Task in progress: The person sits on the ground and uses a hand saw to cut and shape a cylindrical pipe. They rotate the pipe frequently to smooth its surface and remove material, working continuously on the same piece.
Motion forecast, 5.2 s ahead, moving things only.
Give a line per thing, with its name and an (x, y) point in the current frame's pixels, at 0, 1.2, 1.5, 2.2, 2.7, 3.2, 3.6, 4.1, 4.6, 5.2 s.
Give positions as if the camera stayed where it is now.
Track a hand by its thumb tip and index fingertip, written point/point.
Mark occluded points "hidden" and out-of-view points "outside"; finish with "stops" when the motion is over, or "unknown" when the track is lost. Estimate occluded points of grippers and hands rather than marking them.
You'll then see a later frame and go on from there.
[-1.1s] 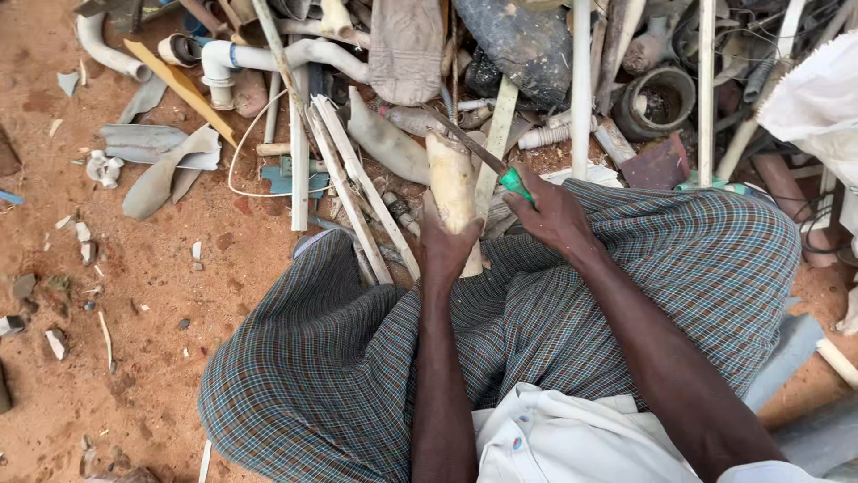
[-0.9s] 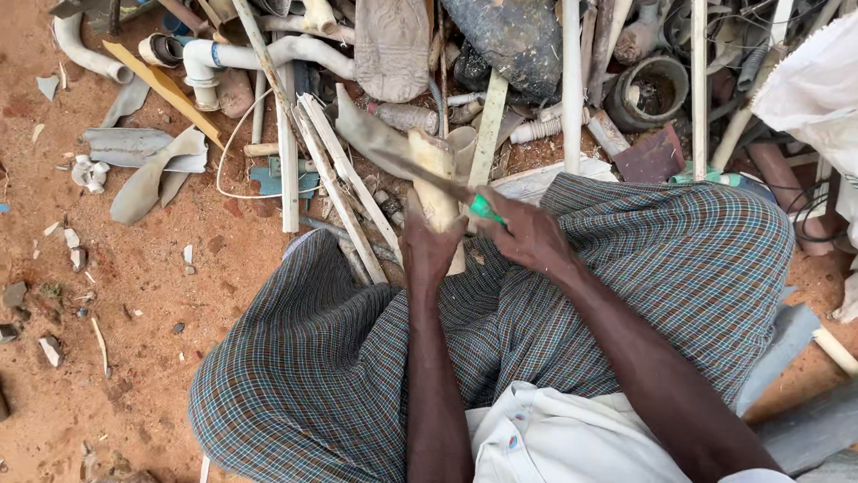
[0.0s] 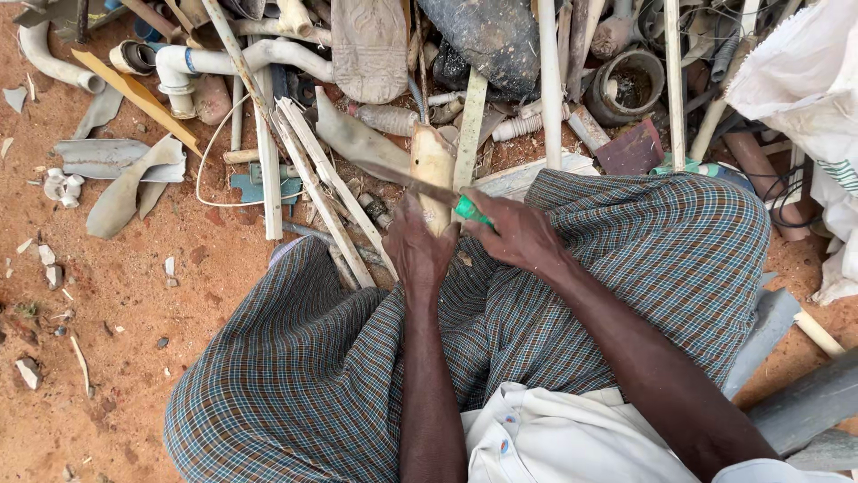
green-handled saw blade: (426, 189) (460, 145) (458, 160) (424, 178) (427, 175) (430, 182) (441, 150) (438, 195) (433, 174) (425, 183)
left hand: (457, 215)/(410, 182) (465, 224)/(413, 185) (459, 223)/(426, 194) (442, 207)/(424, 185) (449, 206)/(421, 188) (449, 207)/(417, 187) (441, 202)/(407, 184) (435, 206)/(405, 184) (413, 198)/(411, 177) (404, 198)/(407, 179)
right hand: (467, 219)/(467, 180) (479, 200)/(488, 169) (484, 207)/(487, 175) (461, 225)/(462, 183) (459, 222)/(464, 185) (473, 221)/(475, 184) (496, 198)/(484, 170) (493, 207)/(481, 179) (489, 207)/(475, 177) (481, 209)/(469, 181)

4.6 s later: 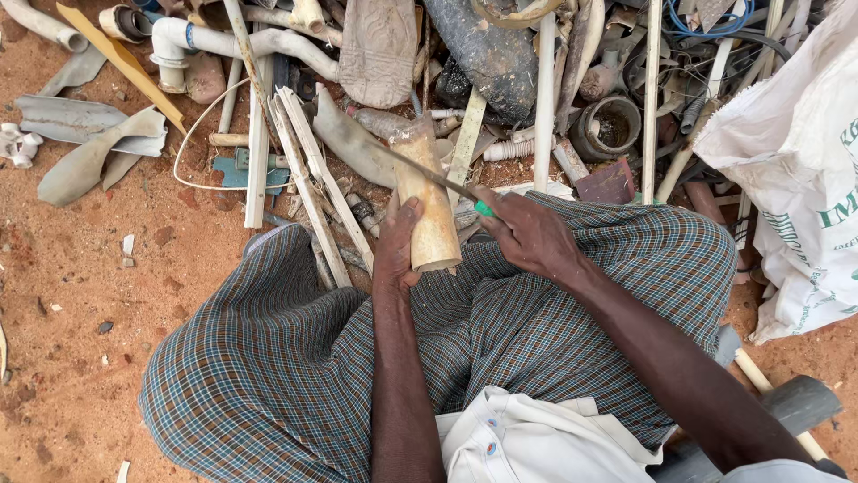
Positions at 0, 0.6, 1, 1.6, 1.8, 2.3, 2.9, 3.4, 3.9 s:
green-handled saw blade: (437, 178) (430, 186) (432, 190) (429, 196) (450, 149) (428, 201) (426, 184) (431, 176) (447, 165)
left hand: (418, 198)/(412, 180) (407, 198)/(406, 183) (407, 195)/(416, 185) (414, 197)/(412, 180) (422, 202)/(419, 187) (426, 207)/(427, 187) (416, 204)/(429, 192) (418, 201)/(415, 181) (431, 198)/(430, 183)
right hand: (487, 215)/(476, 186) (481, 216)/(471, 189) (481, 213)/(473, 186) (478, 217)/(465, 197) (480, 202)/(474, 173) (474, 216)/(462, 193) (480, 211)/(469, 181) (477, 216)/(467, 192) (476, 201)/(466, 174)

